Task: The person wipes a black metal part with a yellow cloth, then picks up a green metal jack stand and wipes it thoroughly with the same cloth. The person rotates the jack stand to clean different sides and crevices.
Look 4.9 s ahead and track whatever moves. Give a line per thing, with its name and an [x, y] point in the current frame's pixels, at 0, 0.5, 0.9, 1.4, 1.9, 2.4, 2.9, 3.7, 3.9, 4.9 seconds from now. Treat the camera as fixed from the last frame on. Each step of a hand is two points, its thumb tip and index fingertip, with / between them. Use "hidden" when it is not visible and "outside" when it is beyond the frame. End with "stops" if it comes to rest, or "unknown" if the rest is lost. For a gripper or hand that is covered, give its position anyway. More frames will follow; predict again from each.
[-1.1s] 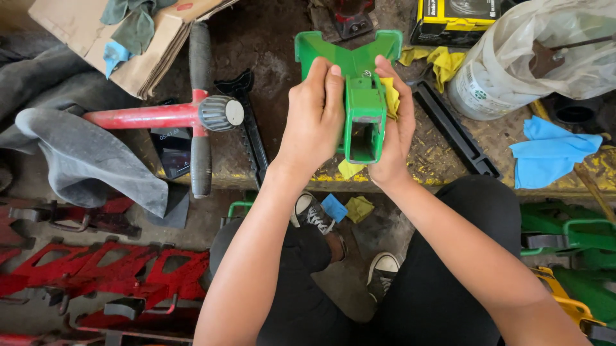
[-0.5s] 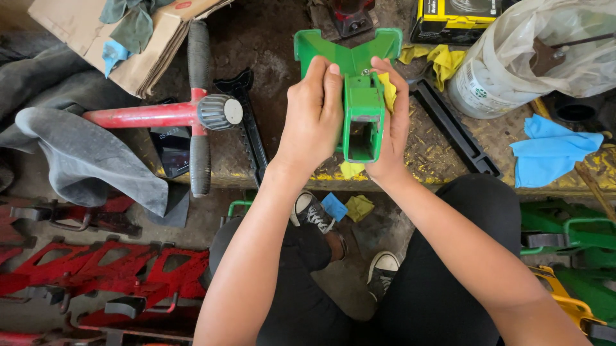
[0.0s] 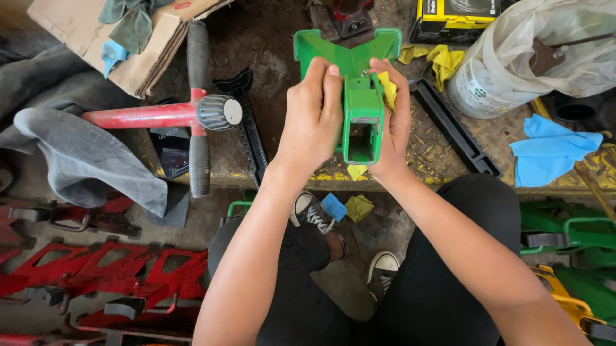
right hand: [373, 99]/[377, 67] [369, 102]/[376, 68] [368, 102]/[375, 67] [361, 105]/[376, 68] [362, 106]/[375, 70] [359, 108]/[374, 77] [360, 107]/[374, 78] [359, 107]/[376, 69] stops

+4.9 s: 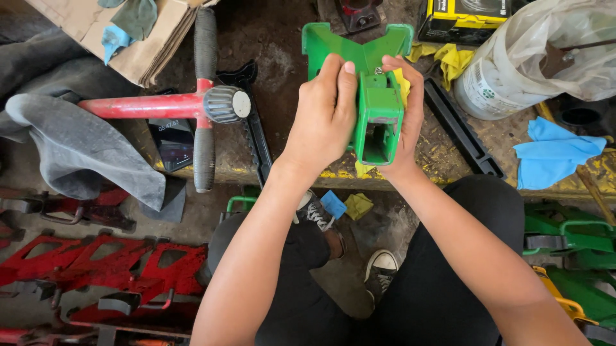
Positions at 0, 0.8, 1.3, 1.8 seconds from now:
yellow cloth: [402, 87] [405, 93] [400, 101] [348, 163]
right hand: [369, 106]/[389, 65] [390, 109]/[396, 66] [354, 109]/[396, 79] [391, 98]/[371, 111]

